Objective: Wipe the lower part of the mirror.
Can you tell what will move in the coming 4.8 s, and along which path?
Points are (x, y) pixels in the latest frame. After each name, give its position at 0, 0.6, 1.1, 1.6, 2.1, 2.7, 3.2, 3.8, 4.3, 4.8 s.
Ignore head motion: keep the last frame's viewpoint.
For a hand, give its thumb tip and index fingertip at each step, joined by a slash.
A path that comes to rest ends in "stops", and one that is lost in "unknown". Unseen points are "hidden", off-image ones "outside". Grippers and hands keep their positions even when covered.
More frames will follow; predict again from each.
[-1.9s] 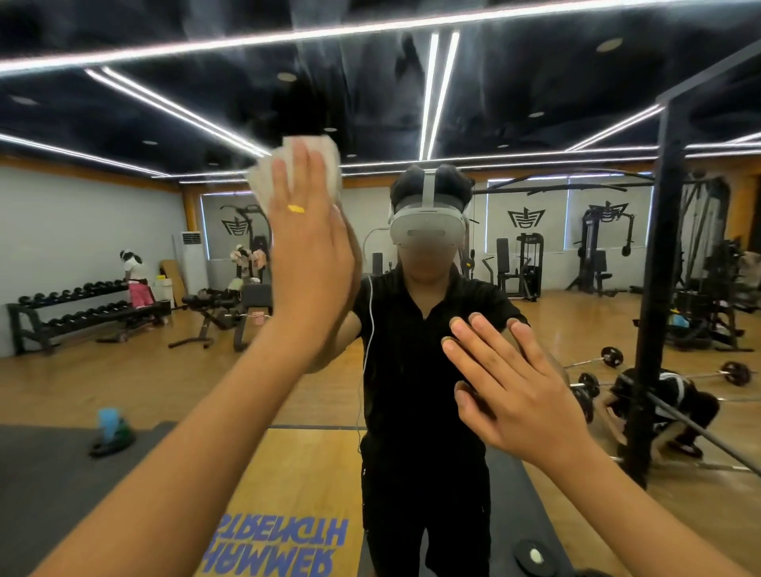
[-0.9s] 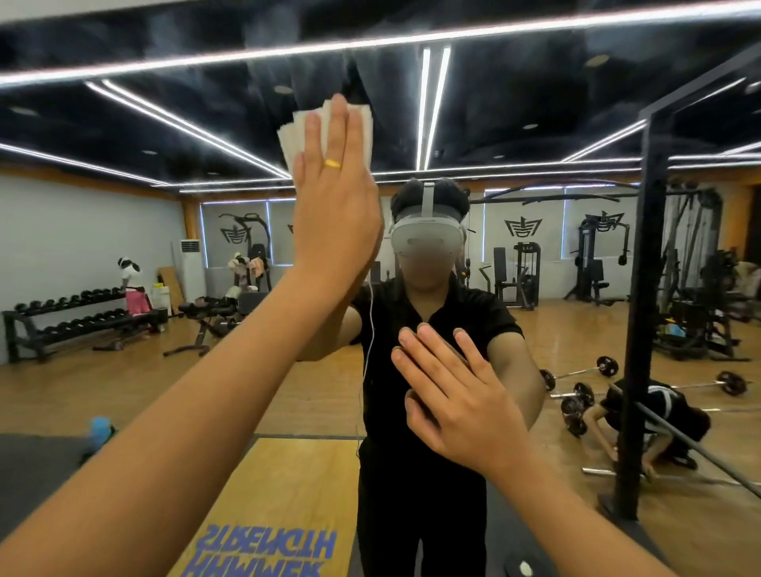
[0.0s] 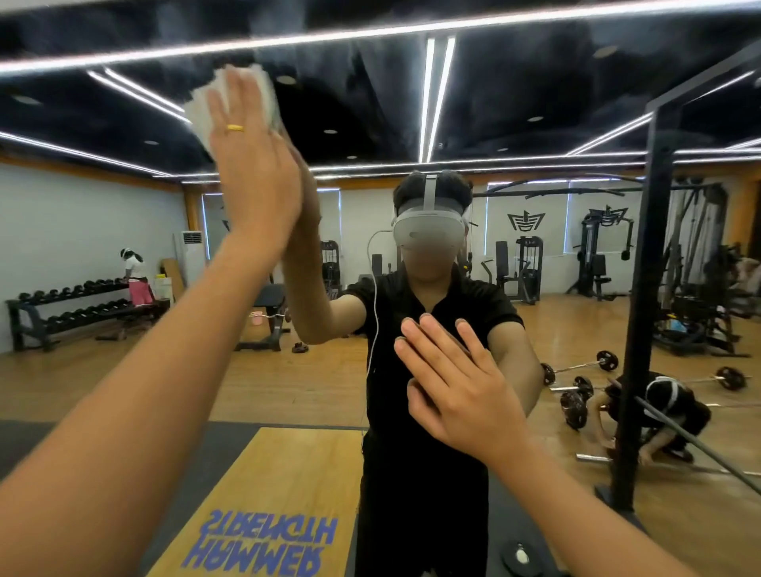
folded white paper towel: (234, 107) (371, 212) (367, 240) (361, 218) (371, 241) (397, 135) (411, 139) (467, 142) (468, 148) (481, 164)
left hand: (266, 132)/(231, 63) (387, 250)/(393, 194) (327, 297)/(299, 244) (319, 370)/(304, 322) (319, 369)/(304, 322) (321, 369)/(307, 321) (319, 370)/(304, 322) (319, 370)/(304, 321) (318, 371)/(301, 322) (375, 375)/(364, 320)
right hand: (415, 377)/(404, 333) (417, 372)/(401, 330) (385, 281)/(379, 242) (329, 249)/(357, 191) (355, 275)/(367, 224) (392, 177)/(397, 119) (409, 178)/(413, 118) (431, 178)/(462, 122) (443, 186)/(463, 118) (463, 205)/(477, 142)

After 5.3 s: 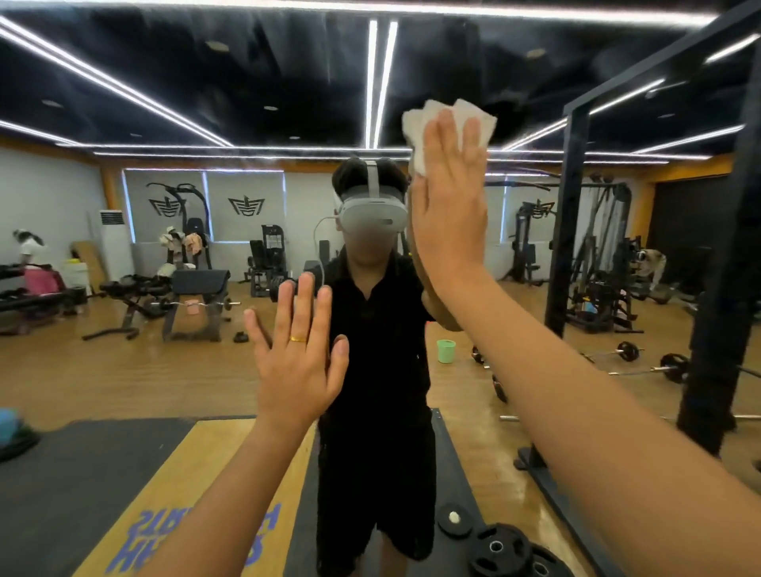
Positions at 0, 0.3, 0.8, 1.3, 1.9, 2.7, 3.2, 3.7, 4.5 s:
folded white paper towel: (448, 138) (528, 126) (493, 134) (425, 152) (403, 104) (555, 139) (596, 150) (564, 169) (671, 93)
left hand: (333, 334)/(313, 288) (328, 338)/(308, 289) (330, 336)/(310, 286) (329, 338)/(307, 288) (331, 339)/(309, 290) (330, 337)/(308, 288) (329, 342)/(308, 291) (432, 350)/(436, 305) (437, 350)/(438, 303)
right hand: (426, 176)/(442, 119) (501, 154)/(529, 107) (477, 159)/(491, 109) (420, 185)/(417, 127) (414, 141)/(408, 74) (547, 165)/(552, 114) (585, 174)/(600, 124) (567, 200)/(555, 155) (649, 107)/(677, 61)

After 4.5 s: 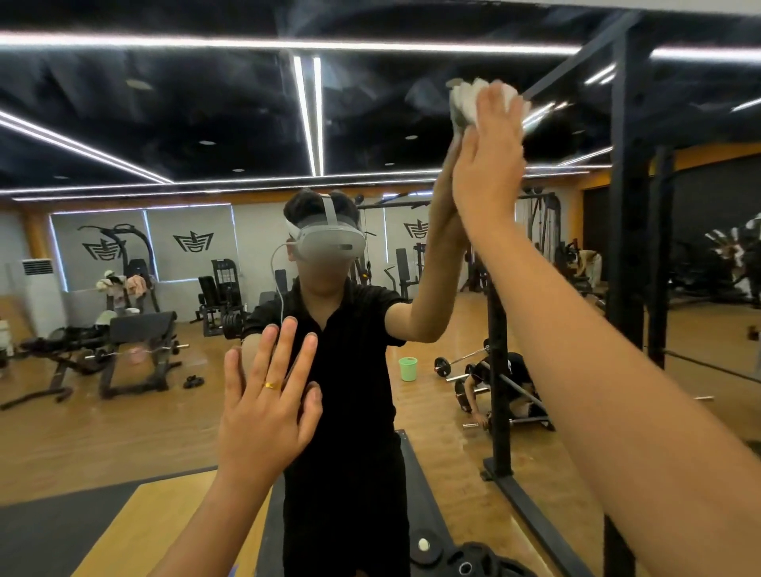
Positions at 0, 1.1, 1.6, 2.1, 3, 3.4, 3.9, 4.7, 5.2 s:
folded white paper towel: (490, 109) hidden (444, 131) (579, 165) (592, 225) (505, 226) (537, 227) (694, 114) (664, 103)
left hand: (309, 381)/(303, 332) (309, 390)/(305, 339) (304, 384)/(296, 335) (310, 385)/(301, 334) (448, 336)/(445, 283) (447, 337)/(444, 285) (440, 338)/(435, 284) (534, 340)/(530, 292) (532, 338)/(529, 291)

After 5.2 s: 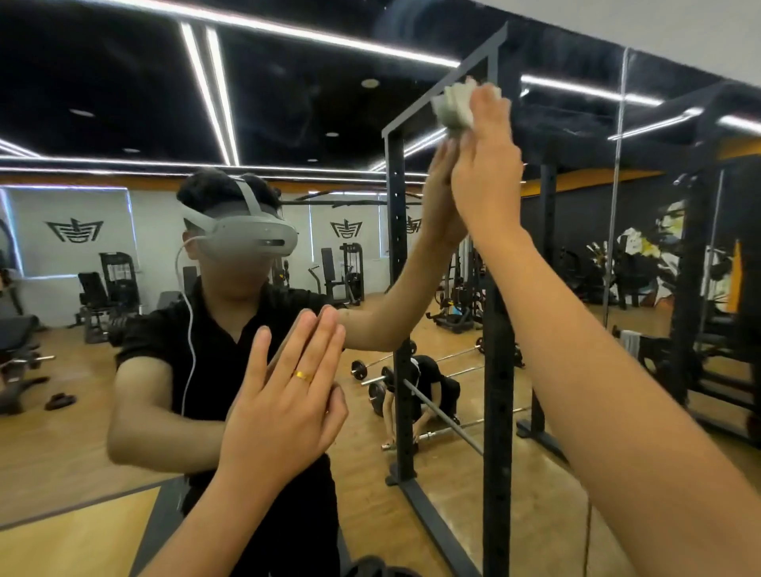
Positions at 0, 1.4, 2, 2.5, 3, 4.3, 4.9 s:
folded white paper towel: (473, 107) (537, 111) (586, 139) (602, 135) (574, 194) (574, 275) (567, 314)
left hand: (331, 379)/(327, 321) (403, 337)/(400, 282) (403, 338)/(401, 283) (403, 338)/(401, 283) (400, 338)/(400, 284) (290, 413)/(278, 358) (294, 412)/(281, 356)
right hand: (465, 133)/(482, 90) (521, 126)/(539, 93) (579, 155)/(595, 116) (593, 149)/(604, 117) (562, 211)/(582, 173) (560, 294)/(576, 257) (558, 333)/(573, 298)

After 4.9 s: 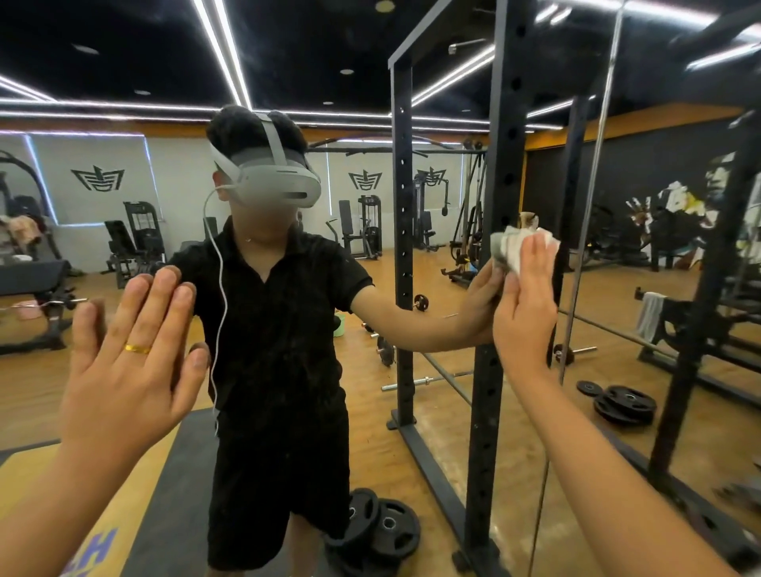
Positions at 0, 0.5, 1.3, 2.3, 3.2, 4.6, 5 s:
folded white paper towel: (529, 252) (466, 250) (465, 212) (430, 105) (349, 241) (303, 191) (283, 212)
left hand: (195, 341)/(174, 281) (196, 342)/(176, 283) (195, 339)/(174, 280) (195, 341)/(175, 284) (196, 336)/(175, 279) (190, 335)/(182, 286) (171, 324)/(162, 279)
right hand: (516, 274)/(537, 234) (449, 267)/(468, 229) (448, 224)/(458, 181) (405, 124)/(430, 85) (326, 261)/(336, 213) (278, 216)/(290, 159) (256, 241)/(270, 184)

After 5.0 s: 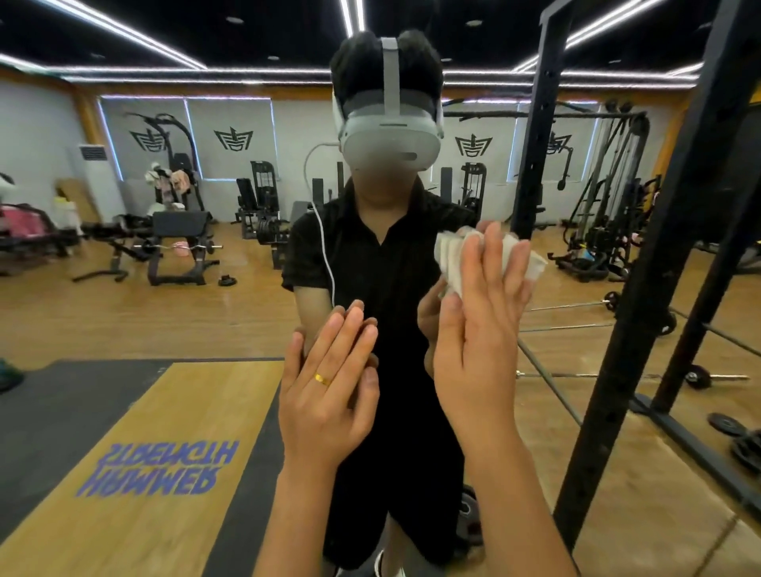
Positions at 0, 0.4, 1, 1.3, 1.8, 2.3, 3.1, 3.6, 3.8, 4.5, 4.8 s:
folded white paper towel: (491, 264) (469, 286) (470, 267) (449, 344) (431, 277) (433, 284) (408, 271) (380, 235) (361, 241) (288, 282) (218, 286)
left hand: (362, 357)/(361, 316) (353, 352)/(348, 306) (350, 358)/(345, 314) (350, 356)/(344, 315) (341, 359)/(342, 317) (409, 325)/(404, 279) (428, 306)/(447, 248) (396, 276)/(419, 211) (384, 292)/(395, 228) (318, 318)/(324, 263) (243, 323)/(249, 269)
right hand: (456, 290)/(481, 232) (439, 315)/(452, 259) (439, 299)/(457, 239) (420, 373)/(434, 320) (408, 302)/(434, 249) (435, 355)/(470, 286) (477, 359)/(500, 312) (474, 362)/(500, 317) (471, 362)/(501, 315) (365, 398)/(384, 347) (341, 386)/(367, 342)

